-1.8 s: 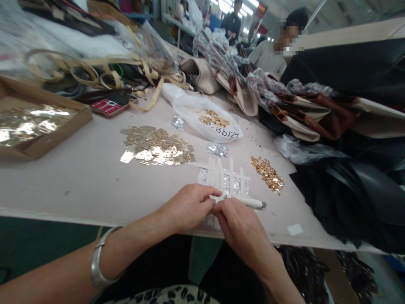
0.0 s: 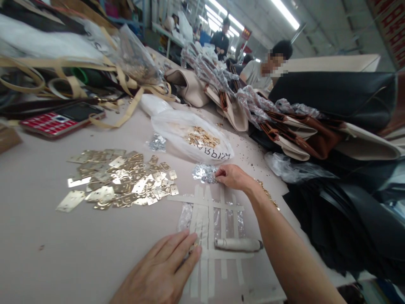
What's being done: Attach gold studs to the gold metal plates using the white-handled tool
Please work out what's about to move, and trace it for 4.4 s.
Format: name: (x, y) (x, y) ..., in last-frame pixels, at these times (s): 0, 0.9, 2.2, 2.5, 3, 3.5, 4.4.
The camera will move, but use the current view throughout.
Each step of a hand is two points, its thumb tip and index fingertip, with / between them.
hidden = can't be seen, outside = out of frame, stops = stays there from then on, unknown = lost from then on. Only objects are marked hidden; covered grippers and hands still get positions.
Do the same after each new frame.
small silver washer: (216, 174) (217, 180) (197, 238) (196, 239) (195, 243) (194, 241) (193, 238)
left hand: (174, 271)/(200, 251) (176, 272)/(202, 252) (186, 275)/(200, 257) stops
right hand: (220, 179)/(216, 181) (217, 187)/(215, 180) (201, 244)/(197, 238) (202, 244)/(197, 238) (202, 245)/(195, 243) (204, 242)/(185, 247) (202, 244)/(189, 240)

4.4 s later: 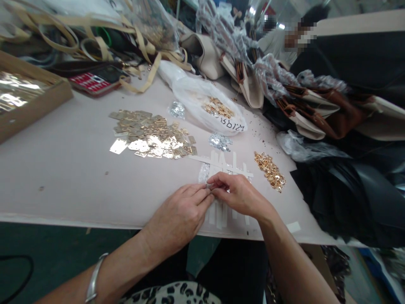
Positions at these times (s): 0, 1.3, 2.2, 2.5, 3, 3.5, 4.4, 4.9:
white-handled tool: hidden (236, 191) (244, 187) (235, 186) (228, 184) (232, 182) (236, 179) (258, 197)
left hand: (207, 208)/(216, 199) (205, 206)/(214, 199) (207, 202)/(215, 197) (207, 201)/(215, 198) (205, 205)/(214, 200) (206, 204)/(214, 199) (203, 200)/(207, 203) (213, 194)/(214, 197)
right hand: (216, 191)/(207, 187) (238, 187)/(235, 182) (271, 178)/(267, 185) (262, 169)/(260, 192) (256, 168)/(257, 188) (260, 170)/(257, 190) (242, 166)/(246, 190) (262, 180)/(263, 204)

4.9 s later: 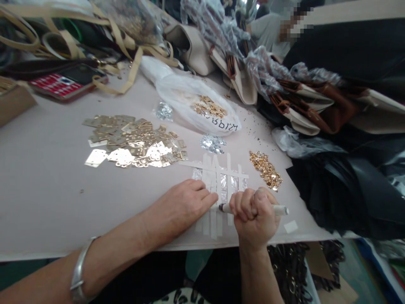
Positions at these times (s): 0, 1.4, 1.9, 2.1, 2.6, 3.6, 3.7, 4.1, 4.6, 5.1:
white-handled tool: (253, 209) (238, 208) (231, 210) (245, 208) (238, 195) (244, 200) stops
gold metal plate: hidden (209, 211) (205, 208) (206, 207) (203, 168) (199, 104) (195, 104) stops
gold metal plate: hidden hidden hidden hidden hidden hidden hidden hidden (187, 144) (208, 192)
small gold stud: hidden hidden hidden hidden hidden (272, 186) (275, 185) (272, 186) (276, 184) (239, 205)
left hand: (206, 203)/(208, 206) (205, 232)/(210, 218) (196, 232)/(197, 232) (199, 220)/(205, 212) (204, 205)/(206, 204) (207, 107)/(199, 89) (194, 118)/(194, 114) (183, 157)/(182, 157) (180, 150)/(190, 151) (207, 189)/(207, 179)
right hand: (257, 190)/(259, 216) (246, 194)/(245, 217) (238, 193)/(246, 220) (223, 192)/(232, 214) (241, 193)/(241, 188) (276, 187)/(273, 186) (277, 187)/(274, 186) (275, 189)/(273, 186) (278, 187)/(275, 185) (242, 208)/(238, 204)

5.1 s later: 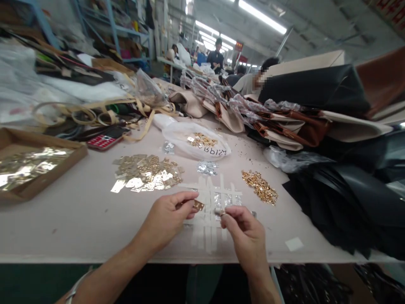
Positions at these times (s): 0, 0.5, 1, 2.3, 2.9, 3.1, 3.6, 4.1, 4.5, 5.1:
gold metal plate: (198, 205) (200, 214) (202, 219) (194, 210) (192, 216) (191, 216) (194, 217) (195, 218) stops
small gold stud: (223, 213) (202, 217) (202, 220) hidden hidden hidden hidden hidden hidden hidden
small silver washer: hidden hidden hidden hidden (215, 173) (203, 198) (199, 215) stops
left hand: (195, 201)/(198, 195) (196, 213)/(205, 209) (196, 220)/(208, 215) (187, 223)/(202, 216) (188, 226)/(198, 221) (183, 231)/(197, 223) (188, 234)/(198, 223) (187, 238)/(198, 231) (187, 240)/(201, 225) (187, 239)/(201, 225)
right hand: (224, 215)/(223, 213) (205, 221)/(198, 222) (204, 231)/(206, 225) (221, 178)/(219, 176) (219, 175)/(216, 176) (205, 197)/(205, 199) (198, 217)/(201, 219) (199, 215)/(203, 218) (199, 220)/(202, 224) (204, 217)/(203, 216)

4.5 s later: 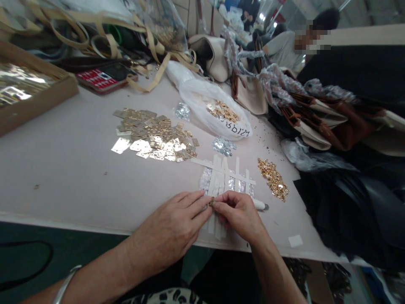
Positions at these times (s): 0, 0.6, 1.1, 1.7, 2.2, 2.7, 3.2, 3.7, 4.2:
white-handled tool: (256, 204) (256, 204) (263, 196) (242, 203) (234, 198) (241, 202) (232, 196) (245, 203) (292, 243)
left hand: (198, 222)/(215, 209) (199, 222)/(214, 209) (201, 221)/(216, 210) (201, 222)/(215, 210) (203, 225)/(214, 211) (204, 221)/(213, 211) (204, 224)/(212, 211) (201, 218)/(210, 216) (213, 205)/(210, 210)
right hand: (212, 203)/(214, 208) (219, 201)/(217, 200) (256, 196)/(254, 189) (266, 183)/(262, 205) (262, 183)/(260, 204) (265, 186)/(262, 207) (230, 187)/(234, 211) (245, 185)/(249, 209) (289, 214)/(285, 241)

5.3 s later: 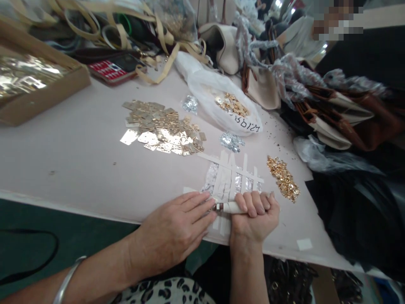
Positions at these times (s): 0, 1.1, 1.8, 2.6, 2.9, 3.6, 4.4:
white-handled tool: (244, 208) (253, 211) (264, 204) stops
gold metal plate: hidden hidden hidden hidden (201, 144) (201, 145) (197, 156)
left hand: (208, 228)/(217, 218) (205, 216)/(211, 212) (218, 177)/(220, 181) (204, 146)/(203, 149) (202, 144)/(200, 151) (198, 145)/(199, 151) (188, 152)/(192, 158)
right hand: (269, 192)/(267, 211) (245, 191)/(247, 218) (246, 196)/(249, 193) (262, 199)/(257, 197) (278, 183)/(275, 179) (270, 161)/(265, 165) (259, 170)/(258, 176)

